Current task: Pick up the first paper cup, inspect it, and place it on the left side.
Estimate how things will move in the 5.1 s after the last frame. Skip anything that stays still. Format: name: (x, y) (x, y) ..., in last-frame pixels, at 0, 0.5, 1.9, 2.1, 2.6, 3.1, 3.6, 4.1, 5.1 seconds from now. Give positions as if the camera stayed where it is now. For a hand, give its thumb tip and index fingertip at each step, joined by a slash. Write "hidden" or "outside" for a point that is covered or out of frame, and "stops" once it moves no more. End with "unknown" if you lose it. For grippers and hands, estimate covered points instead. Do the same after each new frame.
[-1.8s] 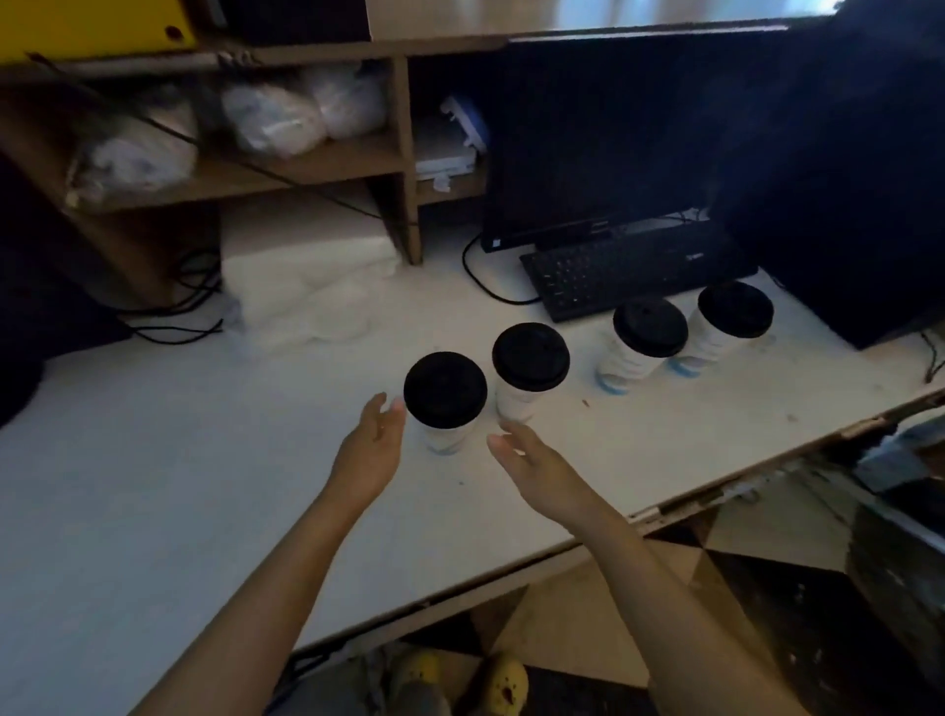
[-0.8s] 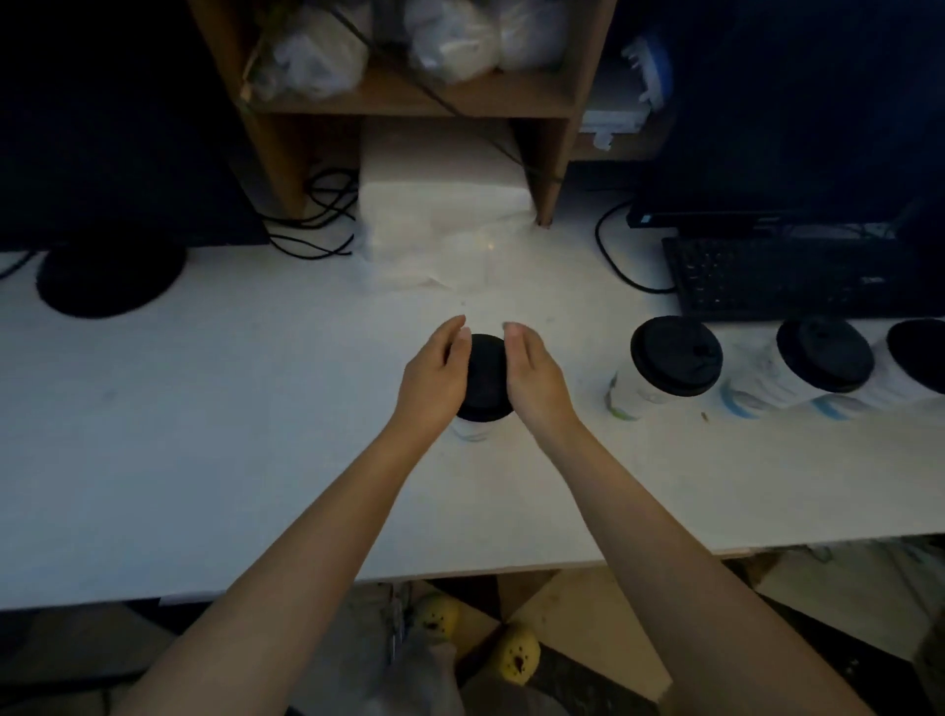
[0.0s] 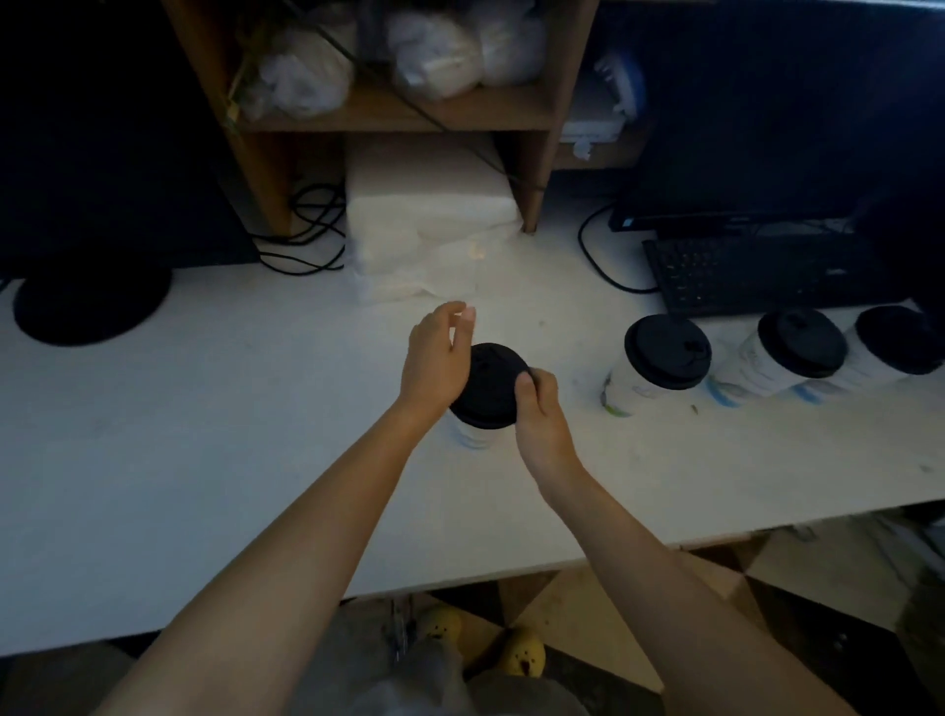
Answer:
white paper cup with black lid: (486, 397) (488, 399) (504, 424) (507, 416) (482, 413) (482, 418) (496, 369) (634, 175) outside
left hand: (465, 307)/(471, 318) (459, 343)/(474, 341) (554, 364)/(543, 353) (552, 360)/(537, 327) (543, 374)/(543, 352) (523, 359)/(524, 335) (571, 318)/(563, 312) (853, 21)/outside (808, 32)/outside
right hand: (522, 374)/(514, 372) (488, 345)/(482, 355) (480, 451)/(491, 395) (476, 446)/(501, 393) (459, 446)/(488, 384) (448, 440)/(476, 386) (464, 408)/(500, 356) (585, 259)/(667, 163) outside

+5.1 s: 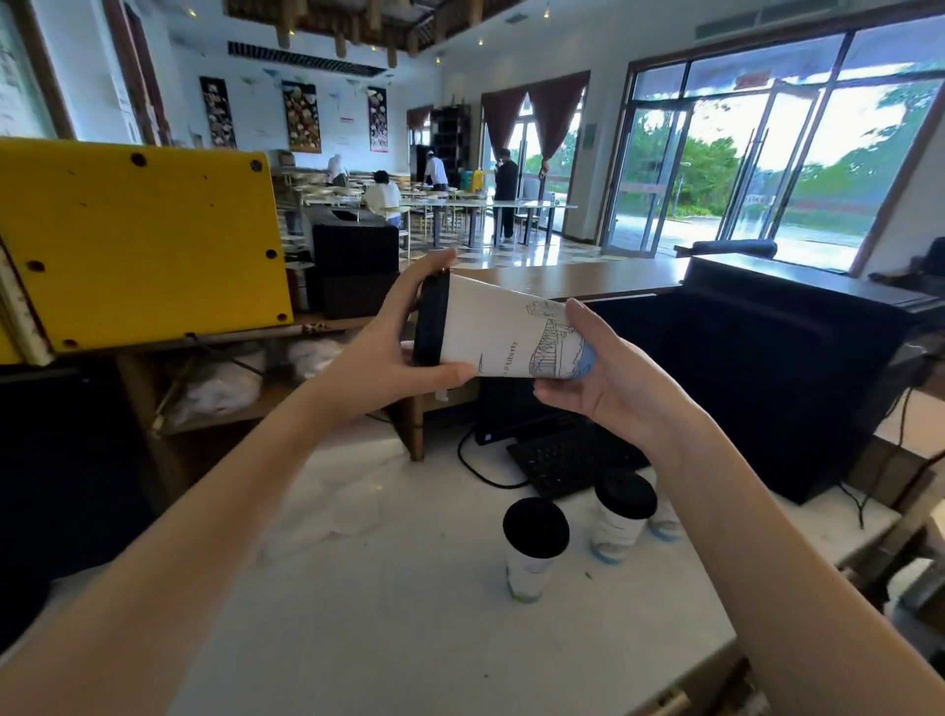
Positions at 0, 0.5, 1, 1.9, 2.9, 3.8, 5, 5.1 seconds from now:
white paper cup with black lid: (502, 329) (494, 348) (480, 354) (472, 366) (474, 368) (474, 347) (438, 353) (436, 345)
left hand: (474, 367)/(458, 252) (458, 317)/(454, 306) (462, 389)/(443, 277) (459, 390)/(446, 307) (465, 412)/(440, 351) (465, 408)/(468, 367) (414, 352)/(411, 336) (410, 339)/(408, 328)
right hand: (560, 308)/(535, 326) (540, 390)/(539, 320) (538, 329)/(524, 341) (525, 338)/(500, 361) (525, 340)/(501, 331) (464, 327)/(469, 312) (478, 371)/(479, 358) (475, 375)/(483, 354)

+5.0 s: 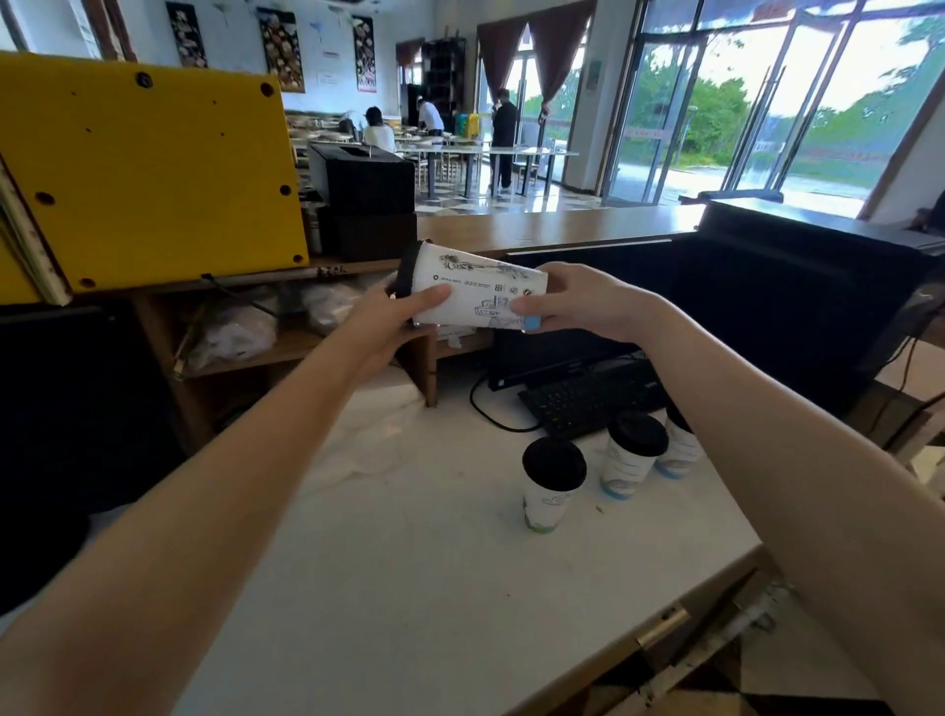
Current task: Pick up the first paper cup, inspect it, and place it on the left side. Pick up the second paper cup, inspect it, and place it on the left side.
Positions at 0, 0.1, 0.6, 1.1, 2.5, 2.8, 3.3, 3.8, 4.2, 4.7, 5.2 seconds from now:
white paper cup with black lid: (471, 289) (469, 282) (487, 291) (510, 266) (283, 512) (275, 515) (284, 516) stops
white paper cup with black lid: (551, 483) (551, 483) (551, 483) (551, 483) (551, 483) (551, 483) (551, 483) (551, 483) (550, 474) (454, 513) (426, 526)
left hand: (446, 289)/(440, 273) (441, 276)/(437, 266) (492, 267)/(489, 253) (520, 246)/(514, 229) (301, 530)/(275, 479) (292, 533)/(260, 490) (332, 576)/(320, 586) (519, 454)/(502, 461) (532, 444)/(529, 452) (422, 488)/(431, 494) (391, 498)/(381, 482)
right hand: (510, 308)/(510, 296) (507, 313)/(512, 293) (512, 311)/(503, 284) (517, 281)/(513, 248) (300, 539)/(296, 493) (299, 542)/(293, 501) (388, 542)/(383, 523) (572, 531)/(575, 505) (549, 501)/(549, 457) (460, 549)/(450, 490) (463, 525)/(444, 505)

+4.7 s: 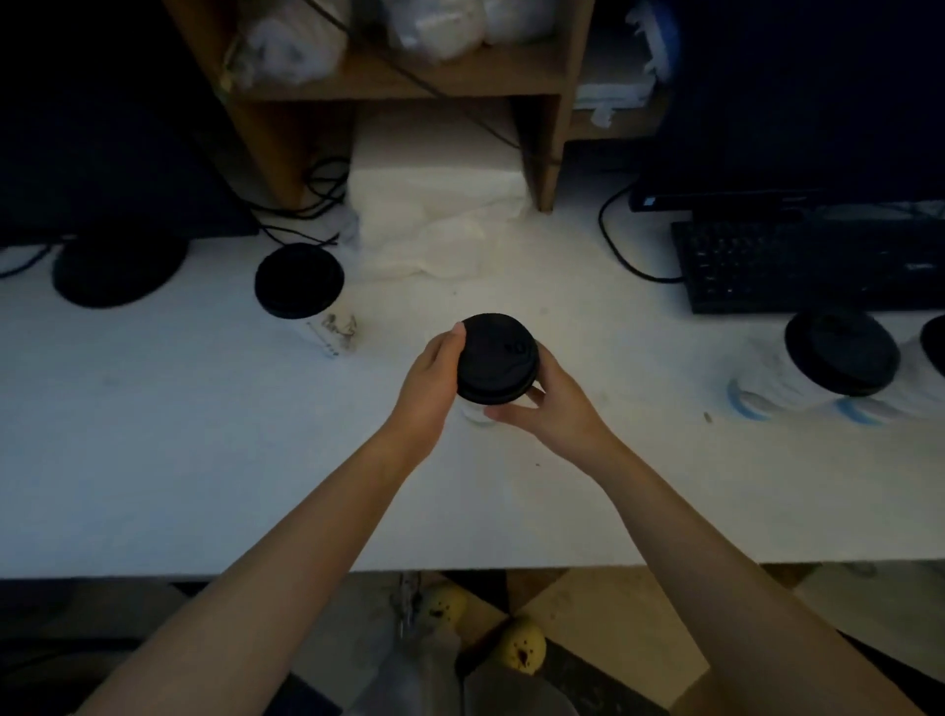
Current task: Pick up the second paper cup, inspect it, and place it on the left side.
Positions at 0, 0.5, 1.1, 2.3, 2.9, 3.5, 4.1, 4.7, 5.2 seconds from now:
white paper cup with black lid: (492, 368) (450, 372) (452, 369) (450, 368) (465, 387) (479, 392) (560, 254) (705, 89) outside
left hand: (461, 324)/(479, 331) (418, 325)/(418, 300) (421, 317)/(446, 310) (426, 308)/(441, 312) (509, 322)/(516, 306) (513, 338)/(507, 325) (653, 126)/(601, 107) outside unknown
right hand: (485, 410)/(502, 336) (507, 380)/(493, 348) (468, 311)/(445, 323) (462, 318)/(451, 323) (508, 408)/(501, 379) (444, 423)/(478, 361) (511, 314)/(570, 264) (857, 41)/(676, 159) outside

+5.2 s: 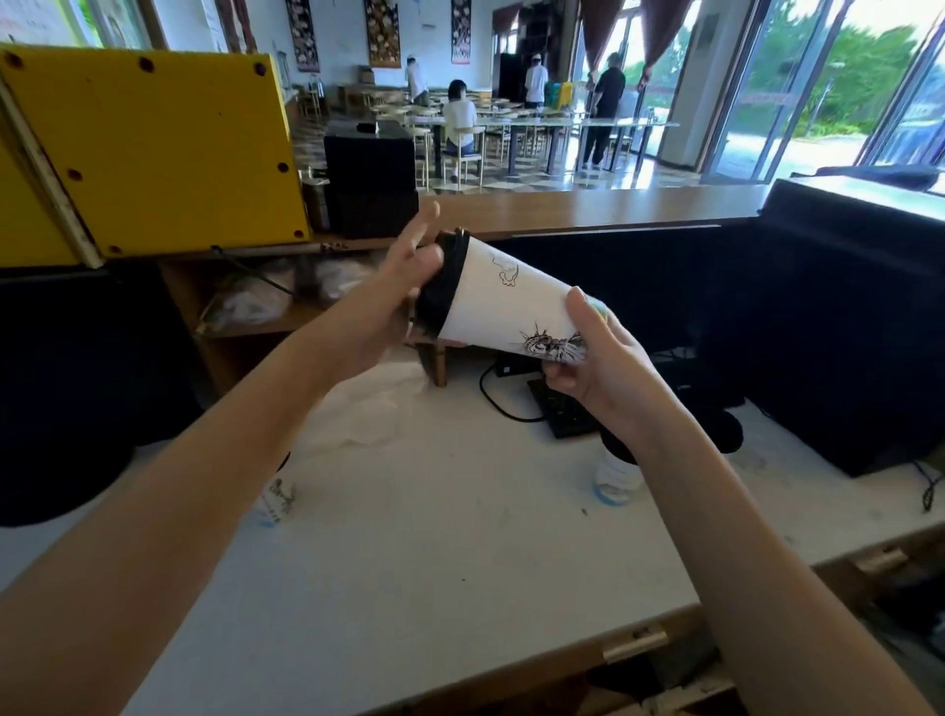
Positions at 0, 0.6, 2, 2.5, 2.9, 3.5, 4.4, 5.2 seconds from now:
white paper cup with black lid: (506, 303) (506, 313) (488, 298) (494, 280) (500, 291) (557, 205) (554, 255) (531, 188)
left hand: (465, 256)/(462, 210) (473, 306)/(461, 270) (464, 328)/(455, 225) (464, 288)/(457, 267) (485, 335)/(476, 283) (546, 284)/(545, 218) (538, 280)/(555, 289) (522, 155)/(476, 140)
right hand: (567, 292)/(554, 305) (577, 275)/(543, 289) (533, 281)/(521, 280) (523, 280)/(522, 234) (526, 259)/(507, 252) (553, 191)/(561, 166) (564, 234)/(569, 219) (555, 245)/(557, 212)

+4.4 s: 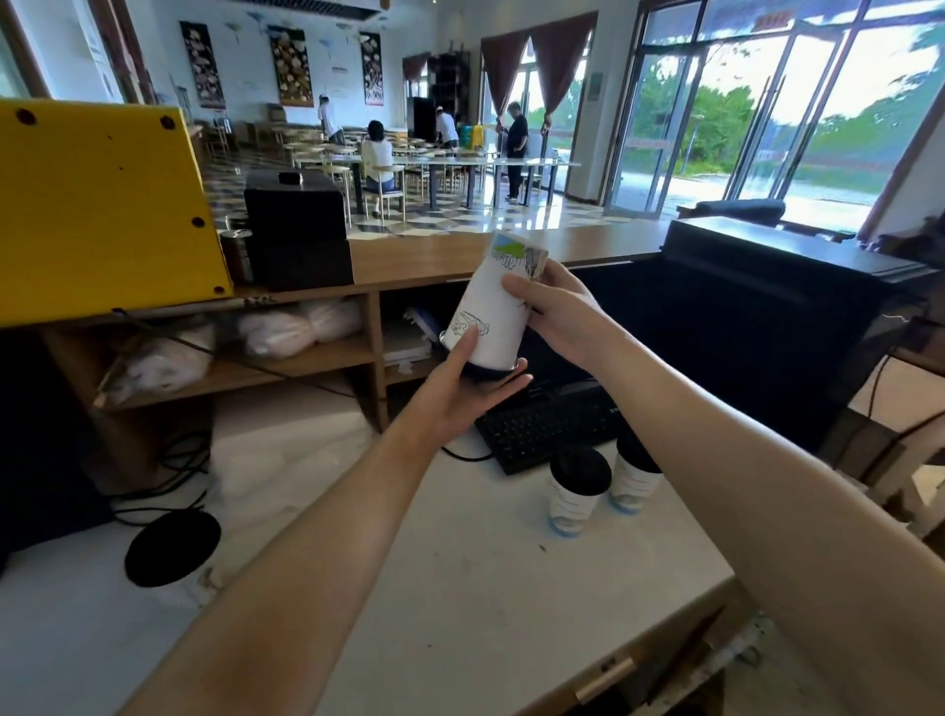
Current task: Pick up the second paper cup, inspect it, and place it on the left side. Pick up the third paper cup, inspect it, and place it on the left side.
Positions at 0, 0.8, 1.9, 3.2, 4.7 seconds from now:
white paper cup with black lid: (495, 306) (468, 247) (337, 323) (201, 662) outside
left hand: (482, 331)/(497, 336) (458, 216)/(410, 198) (334, 328)/(310, 302) (183, 701)/(144, 682) (564, 497)/(549, 460)
right hand: (503, 286)/(505, 269) (497, 299)/(494, 265) (330, 349)/(340, 293) (200, 701)/(199, 627) (567, 500)/(579, 469)

